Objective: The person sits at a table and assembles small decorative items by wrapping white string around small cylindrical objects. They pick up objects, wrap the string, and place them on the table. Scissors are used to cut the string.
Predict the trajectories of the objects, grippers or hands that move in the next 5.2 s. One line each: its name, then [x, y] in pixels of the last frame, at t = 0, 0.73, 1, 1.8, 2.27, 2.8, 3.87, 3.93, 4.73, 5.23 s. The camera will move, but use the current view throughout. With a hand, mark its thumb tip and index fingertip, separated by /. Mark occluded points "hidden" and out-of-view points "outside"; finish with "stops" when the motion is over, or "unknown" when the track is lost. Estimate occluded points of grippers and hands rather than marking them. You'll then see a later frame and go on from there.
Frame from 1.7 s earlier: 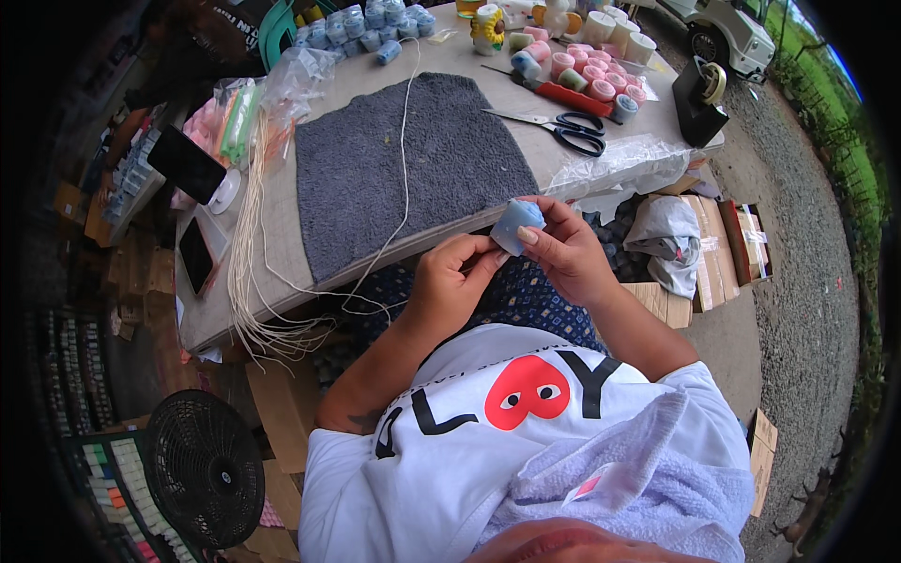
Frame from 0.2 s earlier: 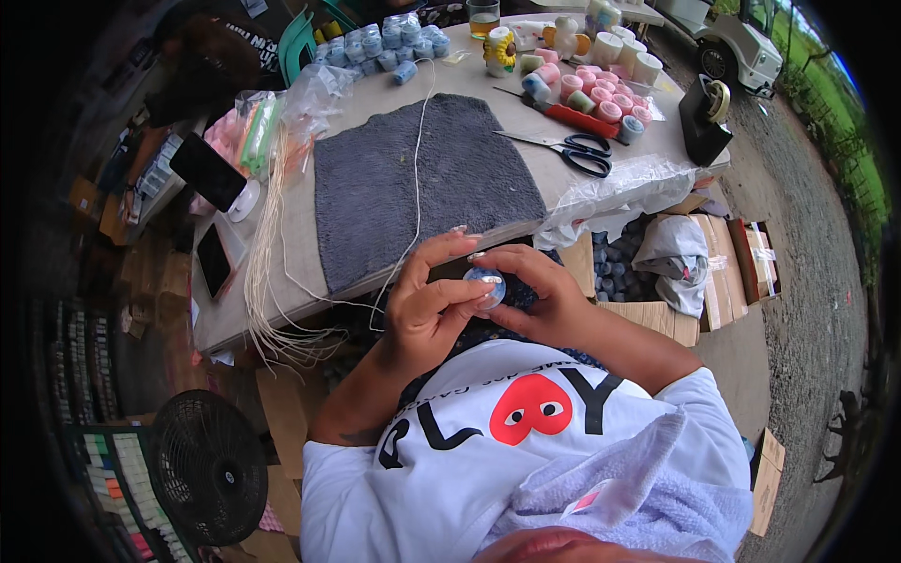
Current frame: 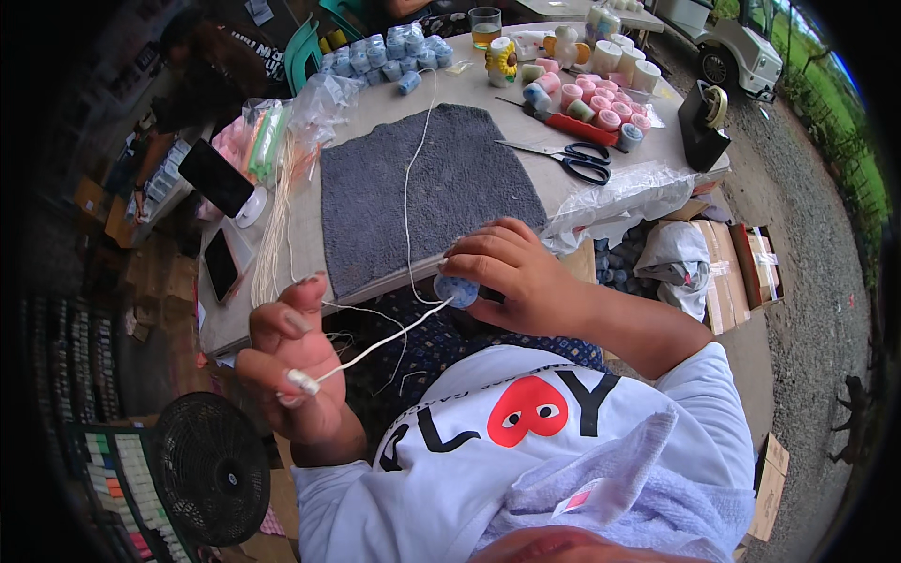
blue and white candle: [456, 289] [489, 88] stops
blue and white candle: hidden hidden hidden hidden hidden [637, 246] [552, 249] [551, 249] [542, 253] [533, 258]
long white string: [408, 246] [388, 167] [398, 164] [393, 156] [395, 158] [408, 169] [354, 230] [354, 231] [355, 224] [356, 211]
left hand: [295, 413]/[296, 393] [302, 233]/[315, 223] [373, 216]/[374, 211] [375, 229]/[376, 225] [379, 232]/[380, 228] [508, 254]/[514, 250] [516, 269]/[501, 248] [516, 270]/[501, 249] [501, 289]/[506, 283] [499, 286]/[495, 273]
right hand: [470, 293]/[443, 259] [633, 302]/[636, 289] [650, 283]/[647, 257] [595, 250]/[601, 240] [601, 253]/[604, 240] [617, 262]/[645, 235] [568, 251]/[554, 224] [567, 251]/[553, 224] [551, 265]/[543, 228] [537, 282]/[541, 227]

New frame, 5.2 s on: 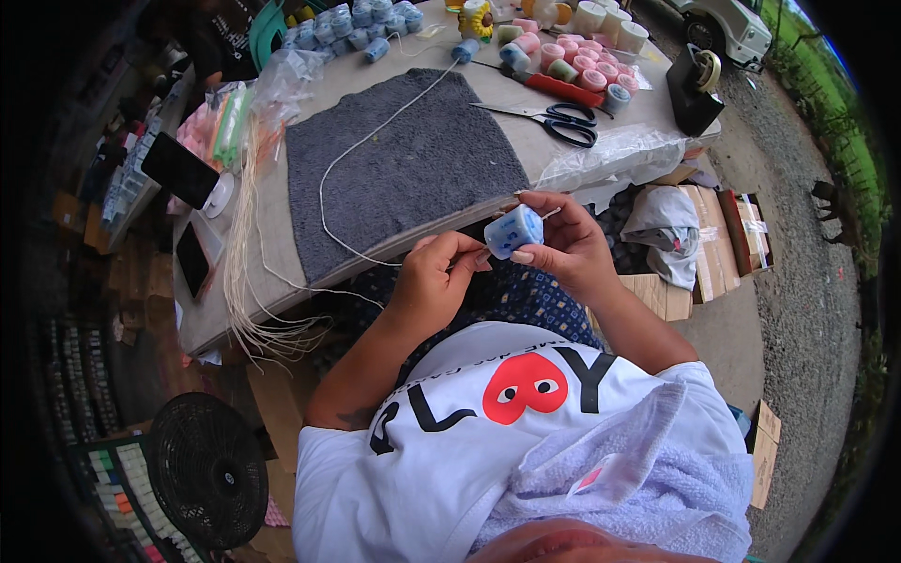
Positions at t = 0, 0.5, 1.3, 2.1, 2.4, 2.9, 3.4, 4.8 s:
blue and white candle: [514, 231] [493, 252] [452, 78] stops
blue and white candle: [514, 56] [514, 56] [514, 56] [517, 62] [521, 68] [626, 88] [501, 195] [486, 219]
long white string: [321, 190] [324, 173] [351, 221] [362, 194] [369, 186] [355, 205] [340, 251] [331, 245]
left hand: [480, 260]/[475, 246] [489, 272]/[487, 241] [155, 364]/[148, 350] [347, 217]/[351, 212] [388, 207]/[392, 204] [420, 225]/[419, 216] [488, 237]/[485, 232] [474, 262]/[474, 263]
right hand: [521, 255]/[523, 195] [485, 280]/[523, 188] [482, 94]/[457, 66] [510, 79]/[530, 36] [516, 95]/[530, 47] [610, 102]/[624, 72] [527, 187]/[506, 184] [504, 230]/[486, 182]

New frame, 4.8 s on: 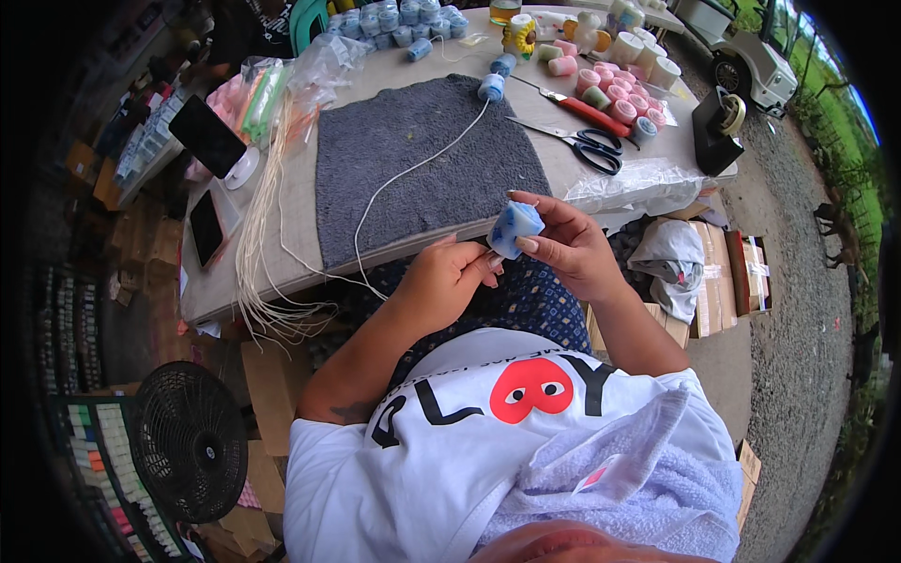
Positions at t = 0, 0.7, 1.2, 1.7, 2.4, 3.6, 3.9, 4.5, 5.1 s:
blue and white candle: [514, 229] [485, 266] [495, 81] [492, 69] stops
blue and white candle: hidden hidden hidden hidden hidden [502, 182] [517, 160] [526, 155] [500, 189]
long white string: [356, 232] [366, 208] [291, 246] [366, 241] [377, 167] [390, 210] [383, 222] [374, 236] [373, 244]
left hand: [494, 269]/[493, 270] [477, 266]/[482, 232] [123, 506]/[99, 487] [152, 365]/[167, 340] [321, 199]/[321, 193] [454, 221]/[452, 225] [460, 226]/[456, 229] [473, 228]/[474, 236] [482, 237]/[484, 240]
right hand: [529, 242]/[517, 195] [478, 289]/[498, 210] [501, 96]/[496, 75] [545, 116]/[531, 82] [596, 294]/[606, 283] [511, 196]/[495, 177] [509, 156]/[531, 142] [533, 156]/[522, 139] [511, 187]/[501, 173]

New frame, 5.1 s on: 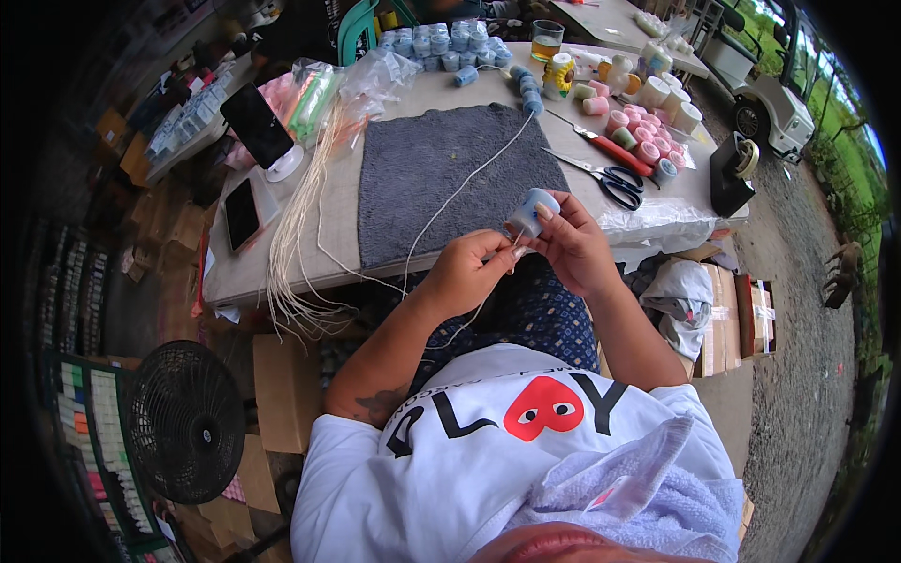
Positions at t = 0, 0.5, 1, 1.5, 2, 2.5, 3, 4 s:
blue and white candle: [534, 213] [533, 213] [494, 254] [443, 267] [535, 98] [563, 120] stops
long white string: [412, 249] [421, 232] [454, 195] [446, 197] [307, 245] [448, 218] [422, 187] [461, 216]
left hand: [515, 254]/[515, 257] [507, 266]/[512, 258] [489, 264]/[485, 232] [433, 277]/[423, 261] [136, 437]/[126, 435] [373, 216]/[374, 210] [381, 208]/[380, 205] [392, 214]/[396, 202]
right hand: [545, 211]/[536, 198] [527, 240]/[533, 193] [488, 281]/[519, 206] [452, 289]/[451, 218] [551, 108]/[533, 89] [674, 309]/[678, 305] [657, 295]/[653, 287] [619, 312]/[615, 295]

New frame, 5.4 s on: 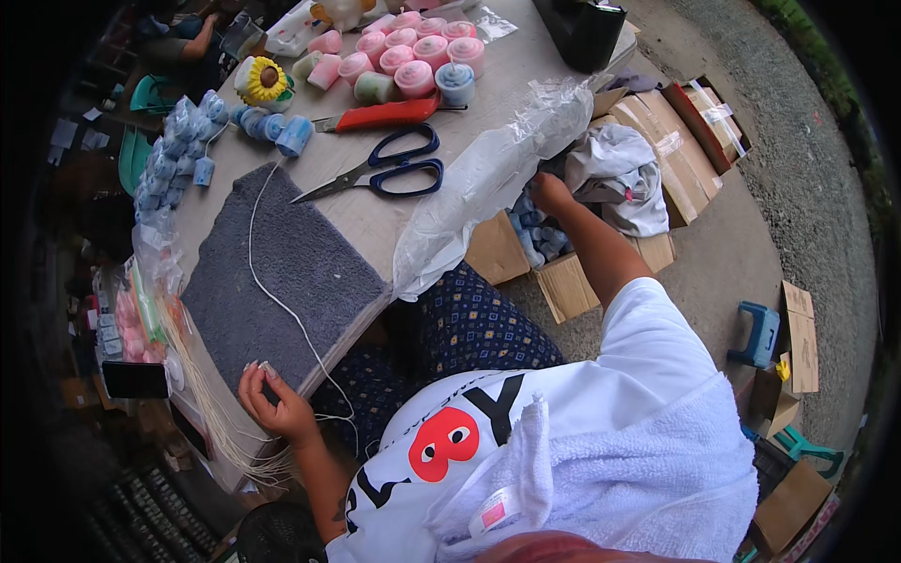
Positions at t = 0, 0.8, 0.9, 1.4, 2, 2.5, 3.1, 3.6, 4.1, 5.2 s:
blue and white candle: hidden hidden [547, 201] [336, 332] [302, 354] [311, 356] [318, 351] [307, 433] [285, 422] [280, 421]
long white string: [289, 311] [275, 318] [298, 332] [280, 345] [262, 352] [270, 351] [339, 370] [364, 303] [279, 381] [268, 396]
left hand: [264, 372]/[260, 370] [264, 391]/[261, 387] [271, 391]/[266, 388] [315, 386]/[315, 370] [303, 399]/[298, 388] [310, 394]/[298, 390] [327, 392]/[327, 371] [303, 438]/[288, 410] [265, 431]/[271, 401] [260, 429]/[258, 394]
right hand: [531, 193]/[529, 182] [536, 196]/[533, 183] [548, 214]/[545, 189] [350, 366]/[318, 265] [309, 361]/[292, 330] [318, 370]/[301, 325] [334, 386]/[299, 321] [407, 400]/[386, 390] [342, 410]/[333, 406] [337, 416]/[337, 413]

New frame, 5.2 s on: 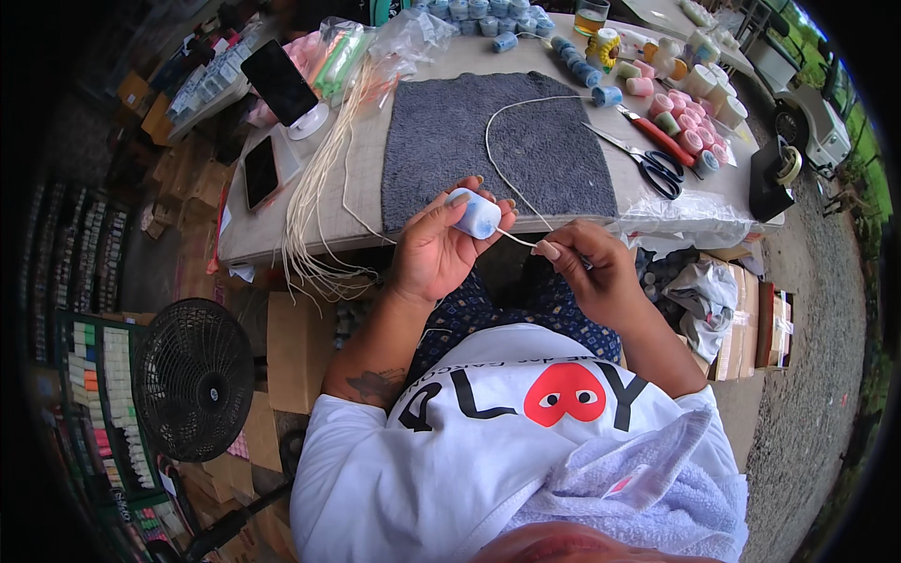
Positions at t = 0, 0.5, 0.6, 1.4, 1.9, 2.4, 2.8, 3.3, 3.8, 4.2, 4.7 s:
blue and white candle: [473, 214] [482, 218] [488, 217] [490, 210] [507, 223] [465, 205] [416, 239] [396, 227] [369, 248] [377, 249] [430, 217]
long white string: [510, 186] [508, 186] [506, 185] [490, 163] [491, 165] [495, 170] [515, 189] stops
lavender towel: [641, 495] [641, 495] [641, 495] [641, 495] [641, 495] [641, 495] [641, 495] [727, 508] [408, 514] [492, 464] [626, 518]
left hand: [452, 202]/[478, 181] [472, 213]/[484, 182] [482, 218]/[482, 180] [489, 215]/[468, 159] [510, 233]/[481, 164] [457, 205]/[442, 156] [406, 217]/[419, 166] [382, 219]/[391, 190] [356, 234]/[366, 208] [363, 233]/[372, 208] [423, 208]/[431, 183]
right hand: [548, 248]/[544, 248] [540, 248]/[539, 243] [539, 246]/[535, 237] [551, 244]/[559, 198] [550, 243]/[557, 199] [565, 229]/[569, 194] [677, 260]/[673, 228] [829, 468]/[846, 445] [644, 454]/[591, 394] [659, 391]/[619, 338] [852, 368]/[855, 337]

